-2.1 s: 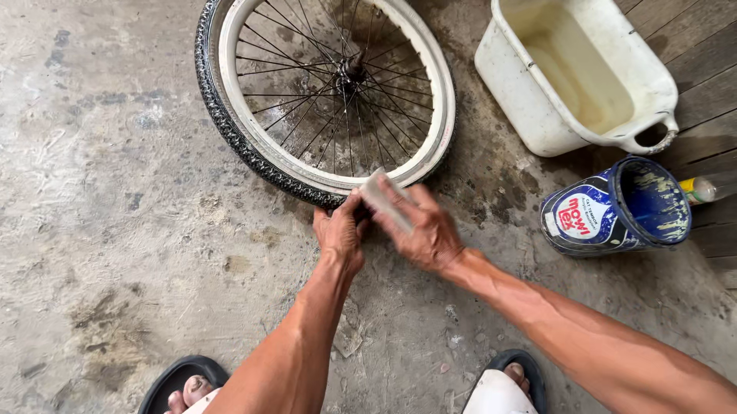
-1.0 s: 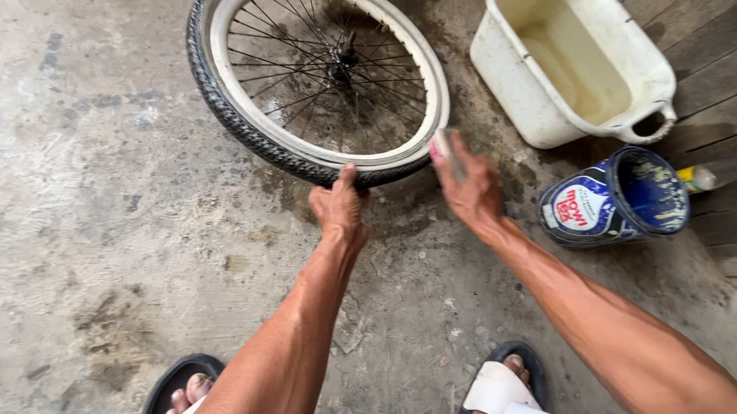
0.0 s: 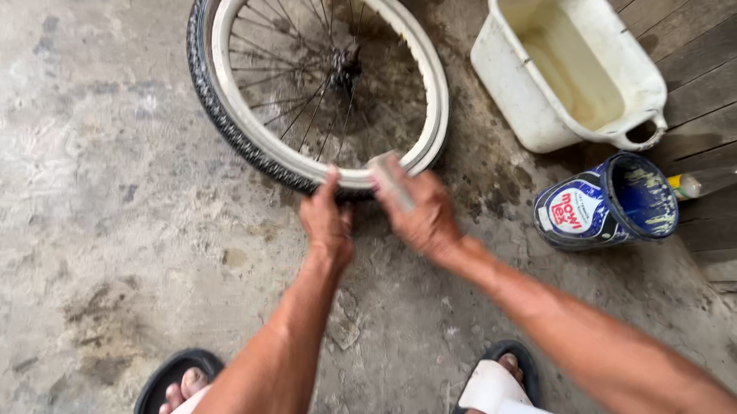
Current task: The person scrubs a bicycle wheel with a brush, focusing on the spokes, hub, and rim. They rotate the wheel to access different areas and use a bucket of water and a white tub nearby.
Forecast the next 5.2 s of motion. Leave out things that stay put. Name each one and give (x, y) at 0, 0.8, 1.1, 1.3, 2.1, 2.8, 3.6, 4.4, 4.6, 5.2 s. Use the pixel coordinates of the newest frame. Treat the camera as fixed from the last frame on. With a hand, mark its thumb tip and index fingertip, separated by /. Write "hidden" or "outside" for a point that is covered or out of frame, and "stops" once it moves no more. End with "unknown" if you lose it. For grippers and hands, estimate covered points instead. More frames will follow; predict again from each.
scrub brush with pink bristles: (393, 184) (435, 171) (358, 197) (425, 175) (357, 201) (424, 182) (388, 199) (436, 162) (396, 180) (447, 147)
left hand: (330, 174)/(318, 171) (318, 180)/(307, 180) (314, 178)/(300, 185) (311, 179)/(296, 183) (298, 174)/(285, 181) (324, 184)/(302, 180) (303, 173)/(288, 170) (315, 183)/(286, 175) (309, 186)/(275, 178) (295, 179)/(266, 173)
right hand: (388, 189)/(393, 150) (413, 173)/(407, 163) (367, 202)/(366, 165) (402, 178)/(399, 184) (370, 206)/(369, 171) (403, 187)/(405, 153) (397, 202)/(395, 166) (415, 174)/(419, 165) (402, 168)/(402, 175) (425, 162)/(426, 143)

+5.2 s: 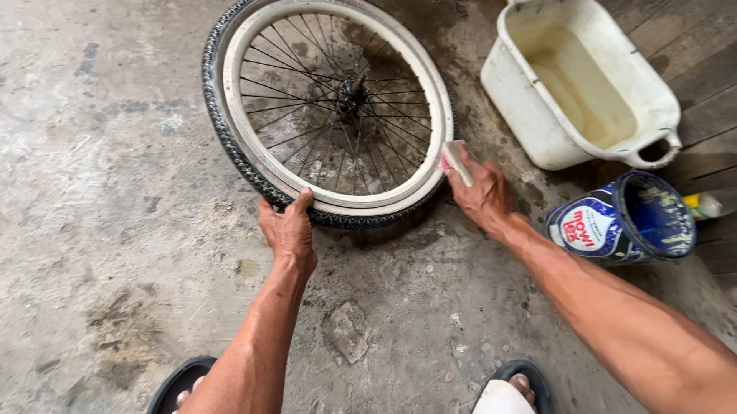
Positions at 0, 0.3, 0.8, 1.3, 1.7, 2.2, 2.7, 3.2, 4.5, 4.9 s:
scrub brush with pink bristles: (456, 164) (424, 190) (431, 195) (425, 207) (438, 193) (430, 194) (381, 209) (396, 198) (402, 199) (400, 193)
left hand: (308, 194)/(281, 188) (285, 179)/(244, 182) (289, 187)/(270, 190) (328, 188)/(314, 195) (344, 187)/(316, 180) (326, 176)/(310, 173) (343, 178)/(330, 192) (307, 180)/(316, 185) (306, 176)/(307, 180) (274, 157)/(282, 172)
right hand: (435, 179)/(436, 161) (406, 207)/(408, 179) (419, 207)/(420, 177) (411, 216)/(426, 177) (420, 205)/(423, 178) (416, 206)/(408, 182) (389, 222)/(392, 178) (395, 212)/(399, 175) (400, 210)/(391, 182) (407, 187)/(411, 199)

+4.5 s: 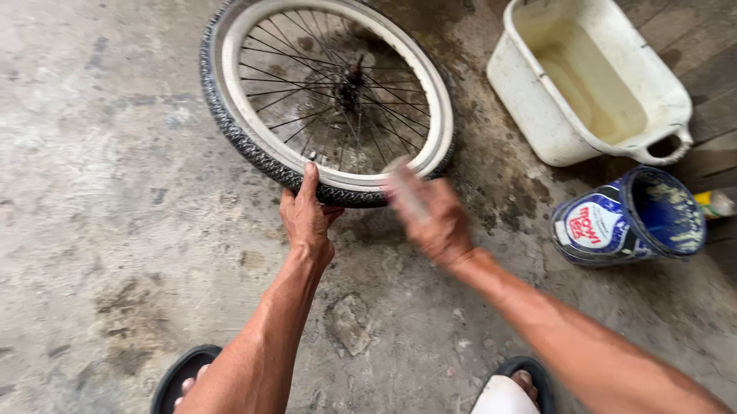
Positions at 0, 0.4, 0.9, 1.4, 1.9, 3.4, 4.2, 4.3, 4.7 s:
bicycle wheel with white rim: (332, 92) (332, 92) (331, 96) (331, 93) (330, 98) (325, 101) stops
scrub brush with pink bristles: (407, 192) (405, 187) (437, 184) (447, 172) (419, 189) (400, 198) (413, 199) (440, 188) (433, 186)
left hand: (310, 169)/(311, 173) (279, 150)/(287, 165) (340, 182)/(322, 182) (308, 166)/(298, 167) (300, 171)/(301, 179) (342, 189)/(329, 193) (329, 192)/(321, 198) (327, 190)/(316, 195) (336, 188)/(327, 196)
right hand: (404, 204)/(395, 175) (411, 181)/(415, 194) (415, 187)/(414, 160) (422, 186)/(440, 154) (406, 196)/(417, 156) (403, 206)/(389, 183) (403, 207)/(398, 174) (418, 198)/(422, 165) (417, 201)/(418, 168)

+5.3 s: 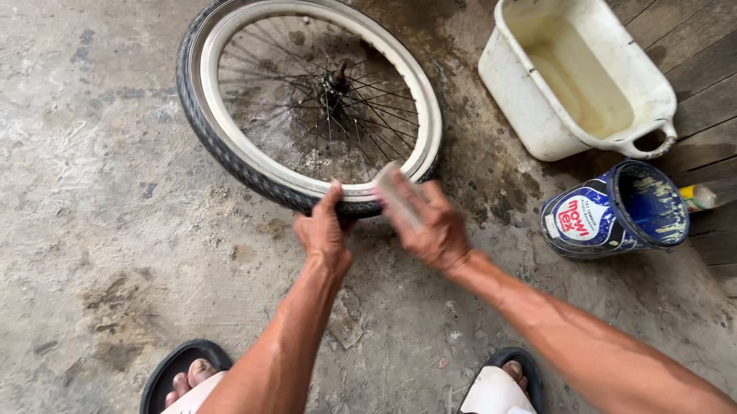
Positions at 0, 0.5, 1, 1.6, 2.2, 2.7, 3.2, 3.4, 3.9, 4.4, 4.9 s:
bicycle wheel with white rim: (316, 101) (316, 100) (314, 99) (312, 101) (306, 74) outside (388, 16) (392, 28) (369, 110) stops
scrub brush with pink bristles: (398, 198) (437, 178) (401, 190) (447, 173) (449, 153) (541, 110) (637, 221) (643, 214) (661, 193) (684, 166) (467, 199)
left hand: (334, 182)/(325, 192) (325, 185)/(314, 197) (335, 177)/(328, 193) (305, 174)/(300, 184) (283, 120)/(272, 118) outside unknown
right hand: (396, 203)/(399, 164) (419, 190)/(428, 159) (400, 203)/(401, 166) (420, 184)/(428, 149) (450, 143)/(446, 151) (542, 105)/(546, 113) (615, 202)/(631, 215) (595, 210)/(607, 208) (596, 216)/(604, 209) (624, 171)/(617, 159) (426, 227)/(413, 192)

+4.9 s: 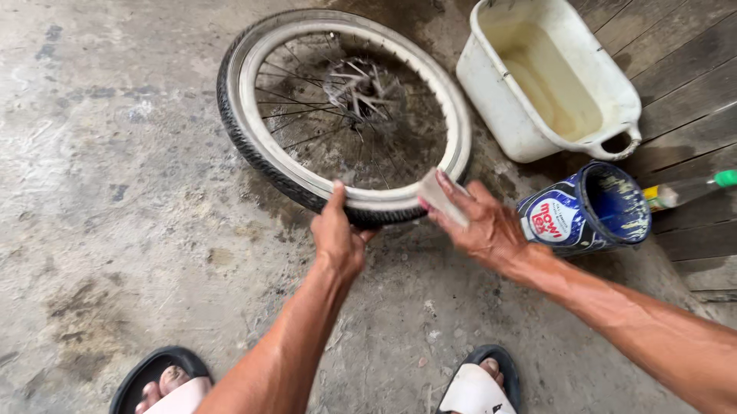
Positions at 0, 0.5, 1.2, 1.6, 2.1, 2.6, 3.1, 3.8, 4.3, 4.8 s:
scrub brush with pink bristles: (443, 199) (412, 214) (446, 210) (449, 206) (454, 200) (439, 197) (416, 212) (443, 206) (461, 202) (429, 205)
left hand: (335, 184)/(350, 191) (348, 188)/(351, 194) (342, 181)/(349, 195) (328, 165)/(339, 180) (310, 163)/(314, 180) (337, 166)/(314, 184) (344, 188)/(352, 202) (326, 176)/(339, 190) (319, 173)/(331, 188) (295, 155)/(310, 170)
right hand: (404, 227)/(391, 192) (401, 231)/(416, 184) (435, 219)/(443, 186) (425, 219)/(429, 178) (422, 211)/(424, 184) (426, 209)/(444, 168) (412, 218)/(421, 180) (425, 212)/(425, 179) (432, 213)/(441, 180) (419, 215)/(427, 179)

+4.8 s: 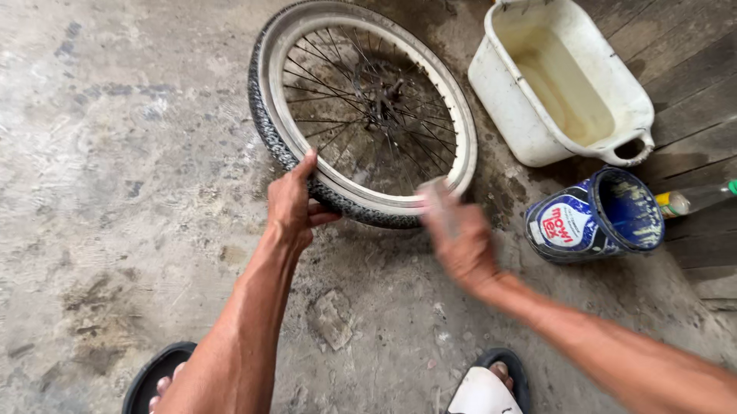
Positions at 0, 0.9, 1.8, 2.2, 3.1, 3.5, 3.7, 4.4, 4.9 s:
scrub brush with pink bristles: (439, 208) (410, 217) (398, 235) (400, 232) (409, 226) (426, 219) (413, 213) (414, 222) (402, 230)
left hand: (307, 156)/(321, 170) (365, 190)/(357, 208) (337, 187)/(337, 199) (332, 184)/(335, 196) (320, 173)/(329, 184) (306, 157)/(313, 169) (342, 176)/(353, 178) (357, 195)/(365, 202) (348, 192)/(356, 203)
right hand: (428, 217)/(437, 182) (409, 230)/(425, 186) (424, 227)/(430, 189) (416, 238)/(423, 199) (427, 228)/(427, 195) (422, 227)/(438, 185) (413, 227)/(428, 184) (418, 233)/(411, 196) (405, 242)/(409, 201)

